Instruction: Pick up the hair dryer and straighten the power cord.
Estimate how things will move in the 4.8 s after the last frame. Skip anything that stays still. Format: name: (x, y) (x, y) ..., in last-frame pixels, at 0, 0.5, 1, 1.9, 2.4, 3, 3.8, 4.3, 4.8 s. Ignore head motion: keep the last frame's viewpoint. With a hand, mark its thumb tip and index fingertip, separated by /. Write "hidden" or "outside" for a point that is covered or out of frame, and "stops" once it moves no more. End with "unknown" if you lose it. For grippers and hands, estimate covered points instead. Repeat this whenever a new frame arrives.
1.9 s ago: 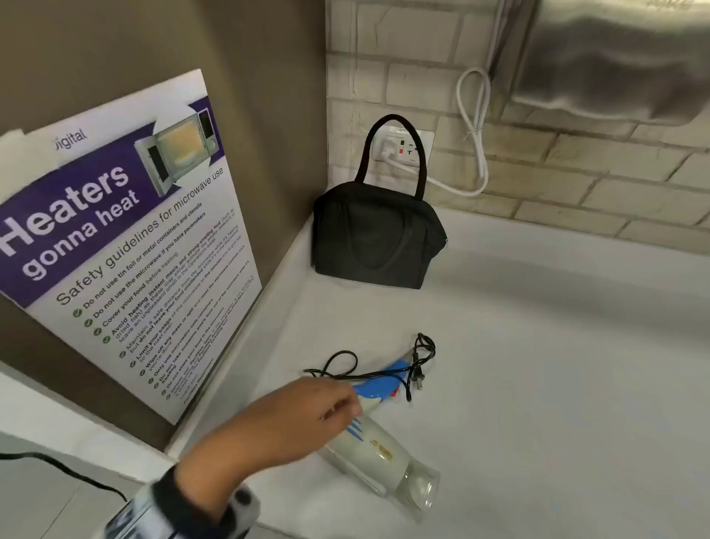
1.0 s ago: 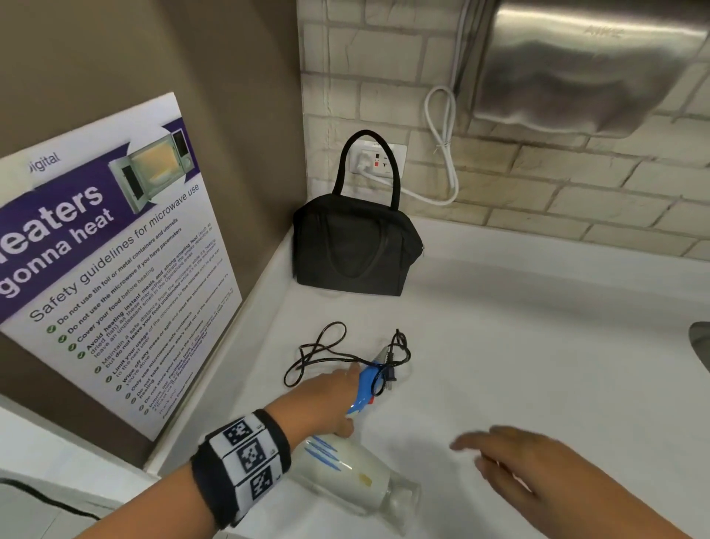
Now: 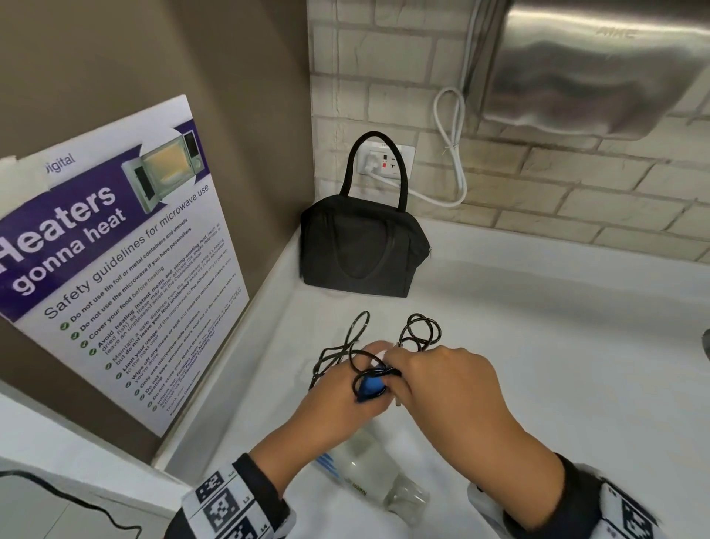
white and blue hair dryer: (357, 456) (355, 454) (347, 432) (337, 436) (335, 435) (337, 436) (352, 452) (349, 452) (345, 440)
black power cord with plug: (375, 350) (361, 323) (406, 301) (369, 311) (335, 323) (342, 306) (382, 328) (393, 334) (384, 346)
left hand: (393, 392)/(405, 358) (397, 354)/(397, 367) (371, 347)/(370, 366) (345, 327)/(371, 332) (336, 341)/(353, 344) (354, 309)/(375, 314) (390, 330)/(409, 328) (379, 326)/(396, 335) (354, 314)/(373, 332)
right hand: (396, 408)/(390, 380) (423, 284)/(428, 314) (419, 315)/(411, 312) (394, 330)/(396, 345) (464, 297)/(458, 304) (438, 330)/(440, 353) (340, 276)/(336, 256) (362, 281)/(361, 297) (393, 314)/(389, 306)

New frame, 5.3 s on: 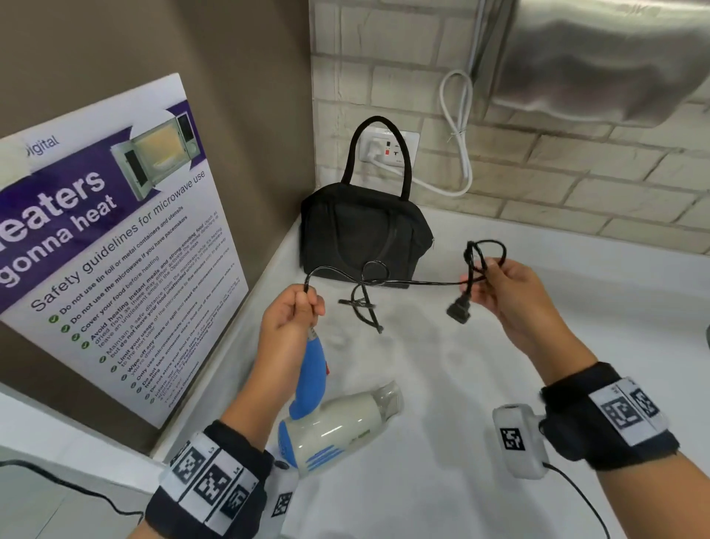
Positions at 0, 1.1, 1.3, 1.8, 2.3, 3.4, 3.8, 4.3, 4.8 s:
white and blue hair dryer: (328, 422) (334, 424) (335, 426) (329, 424) (328, 424) (334, 428) (331, 434) (326, 431) (335, 438)
black power cord with plug: (383, 287) (383, 326) (378, 330) (383, 318) (396, 315) (404, 294) (391, 311) (428, 321) (389, 328)
left hand: (305, 294)/(322, 309) (338, 293)/(359, 315) (336, 289)/(351, 319) (308, 315)/(318, 320) (301, 314)/(309, 321) (306, 281)/(332, 295) (310, 283)/(331, 305) (306, 286)/(328, 298) (327, 284)/(352, 301)
right hand: (486, 259)/(472, 267) (453, 330)/(445, 302) (391, 322)/(379, 318) (436, 308)/(436, 330) (452, 315)/(447, 331) (437, 275)/(433, 292) (463, 304)/(457, 323) (485, 327)/(482, 337) (391, 261)/(372, 255)

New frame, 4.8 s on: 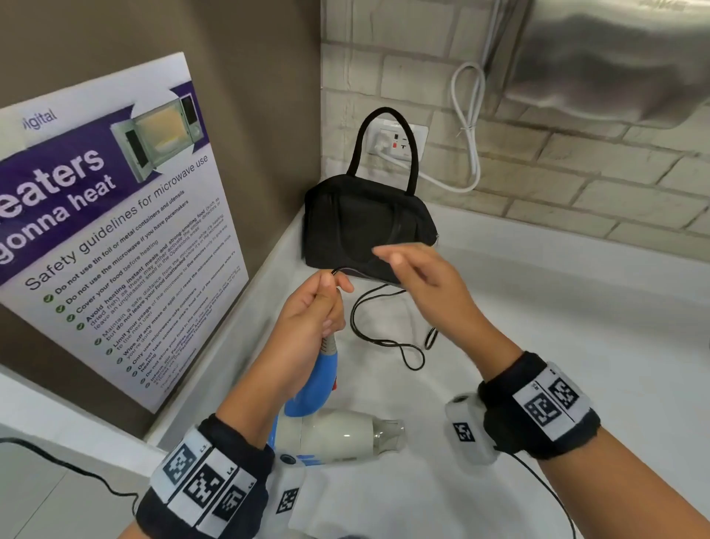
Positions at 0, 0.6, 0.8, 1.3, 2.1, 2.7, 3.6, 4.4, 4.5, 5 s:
black power cord with plug: (388, 322) (428, 315) (377, 321) (401, 320) (411, 298) (381, 303) (361, 313) (367, 308) (366, 308) (367, 316)
left hand: (328, 276)/(352, 294) (339, 289)/(363, 305) (338, 282)/(359, 297) (310, 272)/(328, 290) (288, 314)/(289, 305) (304, 336)/(293, 339) (328, 325)/(346, 337) (272, 347)/(284, 346) (266, 350)/(275, 351) (262, 358)/(275, 372)
right hand: (393, 255)/(374, 248) (362, 291)/(341, 295) (380, 286)/(366, 302) (412, 294)/(409, 306) (431, 296)/(421, 298) (404, 306)/(386, 311) (378, 316)/(369, 327) (408, 312)/(402, 320) (417, 311)/(410, 317) (426, 302)/(424, 317)

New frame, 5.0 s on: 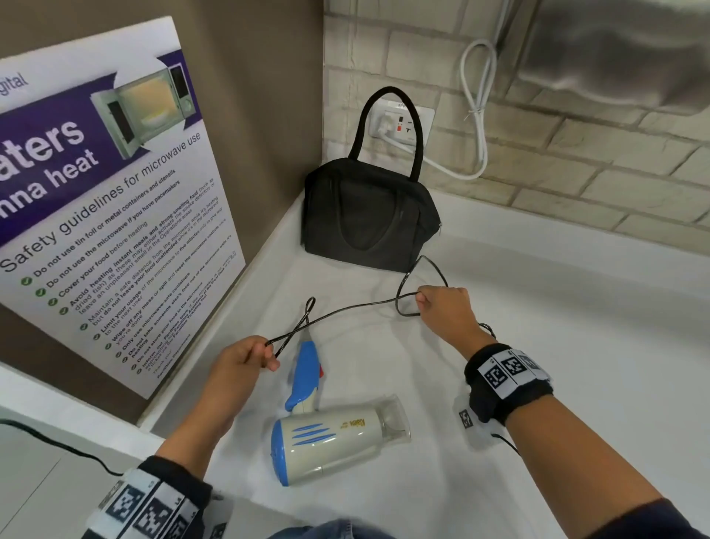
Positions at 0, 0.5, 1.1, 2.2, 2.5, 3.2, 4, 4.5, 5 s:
black power cord with plug: (366, 304) (380, 307) (366, 315) (367, 326) (362, 320) (369, 318) (380, 314) (369, 325) (356, 318)
left hand: (258, 345)/(271, 360) (362, 334)/(364, 293) (322, 335)/(347, 348) (286, 333)/(303, 348) (270, 328)/(285, 340) (258, 334)/(272, 347) (366, 321)/(377, 284) (345, 331)/(360, 334) (302, 315)/(328, 326)
right hand: (426, 292)/(424, 307) (389, 310)/(407, 337) (368, 338)/(368, 351) (401, 318)/(403, 336) (420, 321)/(417, 333) (446, 321)/(442, 326) (397, 317)/(411, 340) (391, 321)/(397, 343) (410, 313)/(411, 324)

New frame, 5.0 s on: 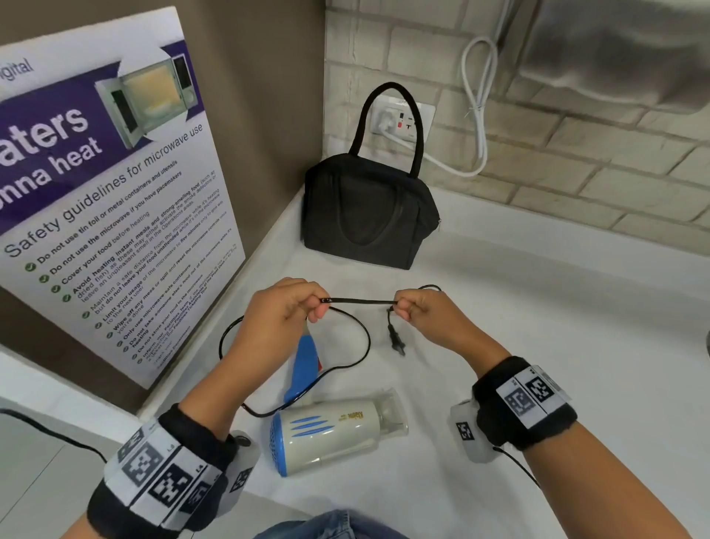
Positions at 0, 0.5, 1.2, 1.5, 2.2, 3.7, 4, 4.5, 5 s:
black power cord with plug: (355, 311) (340, 310) (348, 300) (352, 290) (337, 271) (354, 281) (354, 280) (359, 284) (362, 295)
left hand: (302, 307)/(328, 318) (268, 304)/(282, 324) (288, 298)/(312, 292) (324, 300)/(332, 276) (418, 328)/(414, 337) (383, 307)/(397, 299) (379, 317)/(389, 318) (376, 312)/(383, 302) (363, 297)/(363, 289)
right hand: (409, 308)/(410, 318) (438, 312)/(435, 321) (456, 297)/(445, 306) (438, 290)/(433, 296) (415, 273)/(412, 279) (389, 313)/(376, 295) (378, 314)/(400, 269) (396, 300)/(381, 309) (421, 302)/(410, 294)

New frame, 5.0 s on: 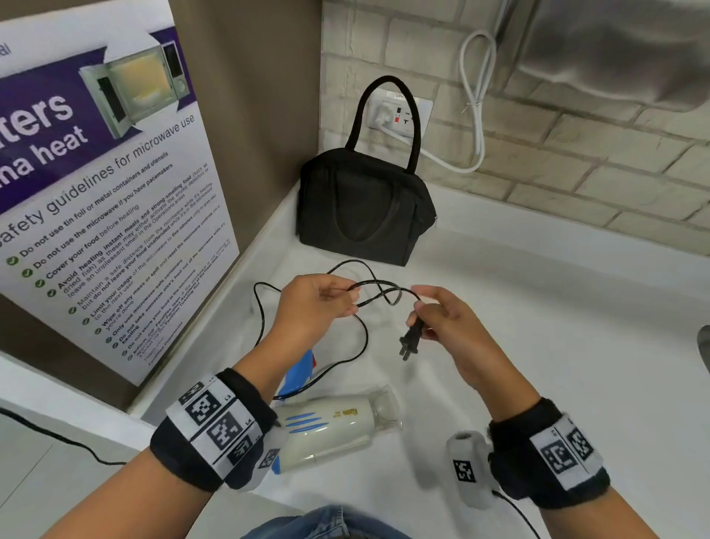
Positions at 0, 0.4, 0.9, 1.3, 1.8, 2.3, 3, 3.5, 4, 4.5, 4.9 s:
black power cord with plug: (357, 291) (358, 286) (373, 299) (375, 291) (365, 299) (364, 293) (356, 285) (372, 299) (361, 304) (340, 321) (316, 331)
left hand: (358, 293)/(358, 285) (385, 297)/(385, 290) (359, 287)/(399, 254) (362, 276)/(372, 284) (391, 269)/(398, 271) (350, 266)/(363, 270) (301, 247)/(314, 248) (348, 289)/(357, 278) (317, 286)/(327, 283) (265, 365)/(242, 364) (278, 345)/(265, 361)
right hand: (417, 299)/(406, 291) (411, 292)/(400, 282) (407, 284)/(388, 270) (429, 305)/(411, 295) (420, 261)/(402, 250) (424, 294)/(413, 312) (464, 311)/(451, 323) (477, 337)/(469, 348) (493, 340)/(490, 347) (445, 318)/(443, 307) (320, 353)/(311, 346)

